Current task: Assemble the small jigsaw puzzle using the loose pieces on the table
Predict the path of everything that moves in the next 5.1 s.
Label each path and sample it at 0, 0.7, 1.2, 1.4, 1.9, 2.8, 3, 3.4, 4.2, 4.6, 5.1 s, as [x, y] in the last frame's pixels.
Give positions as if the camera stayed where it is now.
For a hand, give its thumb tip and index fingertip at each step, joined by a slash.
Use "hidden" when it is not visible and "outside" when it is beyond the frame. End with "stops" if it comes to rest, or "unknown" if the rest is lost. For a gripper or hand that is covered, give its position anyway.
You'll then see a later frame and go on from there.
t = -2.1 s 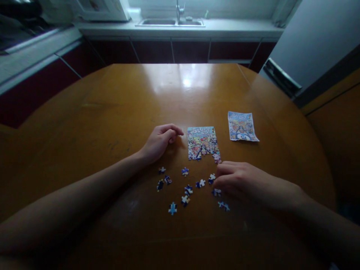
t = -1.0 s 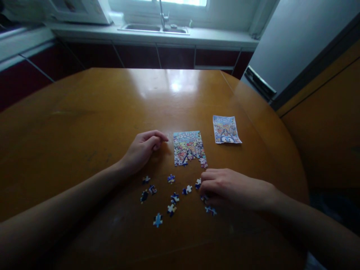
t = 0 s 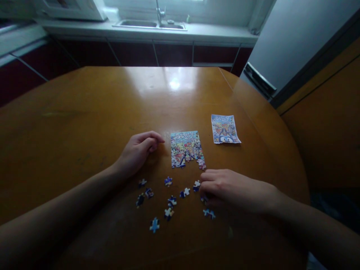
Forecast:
white and navy puzzle piece: [197, 185] [197, 185] [197, 185] [197, 185] [197, 185] [197, 185] [197, 185] [197, 185] [197, 185] [198, 192] [197, 193]
right hand: [207, 203]/[205, 202] [219, 167]/[218, 169] [237, 144]/[231, 136] [239, 145]/[231, 136] [218, 184]/[220, 190] [205, 176]/[204, 176] [208, 168]/[213, 171] [211, 174]/[209, 175] [207, 187]/[200, 188] [203, 190]/[200, 193] [213, 158]/[210, 158]

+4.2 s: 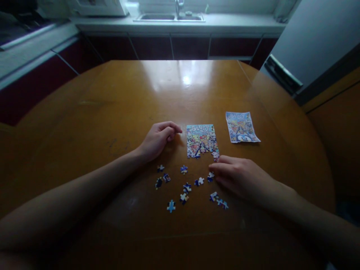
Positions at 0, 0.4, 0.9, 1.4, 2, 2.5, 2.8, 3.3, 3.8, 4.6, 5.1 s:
left hand: [175, 133]/[180, 133] [176, 133]/[180, 134] [175, 133]/[181, 134] [175, 132]/[180, 133] [172, 131]/[176, 132] [174, 132]/[178, 133] [175, 132]/[179, 132] [175, 132]/[180, 133] [175, 133]/[180, 133] [172, 148]/[179, 145] [157, 170]/[157, 171]
right hand: [221, 178]/[214, 178] [217, 180]/[214, 183] [229, 150]/[226, 151] [265, 123]/[260, 123] [256, 140]/[244, 127] [258, 134]/[248, 125] [248, 135]/[240, 132] [238, 139]/[233, 137] [237, 137]/[234, 140] stops

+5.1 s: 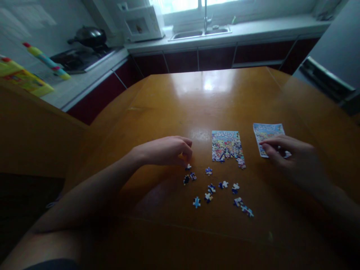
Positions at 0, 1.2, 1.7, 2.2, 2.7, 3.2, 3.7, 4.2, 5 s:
purple and pink puzzle piece: [193, 176] [193, 176] [193, 176] [193, 176] [194, 179] [240, 172] [243, 168] stops
left hand: [187, 166]/[188, 167] [200, 175]/[200, 175] [195, 166]/[196, 167] [199, 167]/[200, 168] [196, 176]/[195, 178] [239, 172]/[238, 172] [243, 167]/[241, 166] [240, 170]/[243, 171] [242, 165]/[244, 166]
right hand: [264, 147]/[263, 148] [259, 149]/[257, 152] [259, 149]/[256, 152] [257, 150]/[254, 153] [260, 149]/[257, 151] [258, 148]/[255, 151] [258, 149]/[255, 152] [253, 162]/[248, 165] [255, 172]/[250, 177]

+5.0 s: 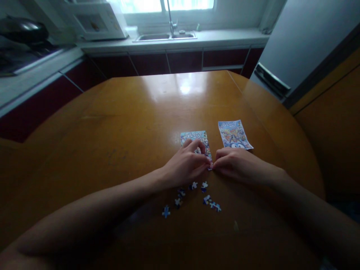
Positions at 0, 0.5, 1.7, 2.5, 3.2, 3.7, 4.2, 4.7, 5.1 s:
left hand: [208, 165]/[211, 166] [177, 142]/[180, 143] [171, 140]/[175, 147] [178, 174]/[178, 171] [179, 182]/[184, 175] [176, 153]/[179, 157] [172, 143]/[176, 151] stops
right hand: [220, 169]/[216, 175] [212, 162]/[211, 161] [221, 147]/[216, 147] [222, 146]/[218, 146] [221, 147]/[216, 147] [206, 173]/[204, 177] [194, 191]/[190, 192] [187, 195]/[188, 198] [190, 191]/[189, 194]

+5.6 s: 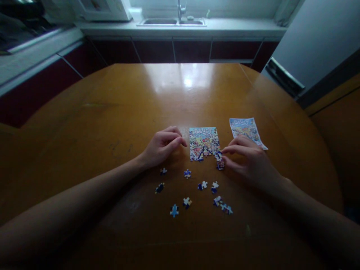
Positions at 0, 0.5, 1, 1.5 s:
right hand: [225, 158]/[223, 157] [219, 158]/[216, 160] stops

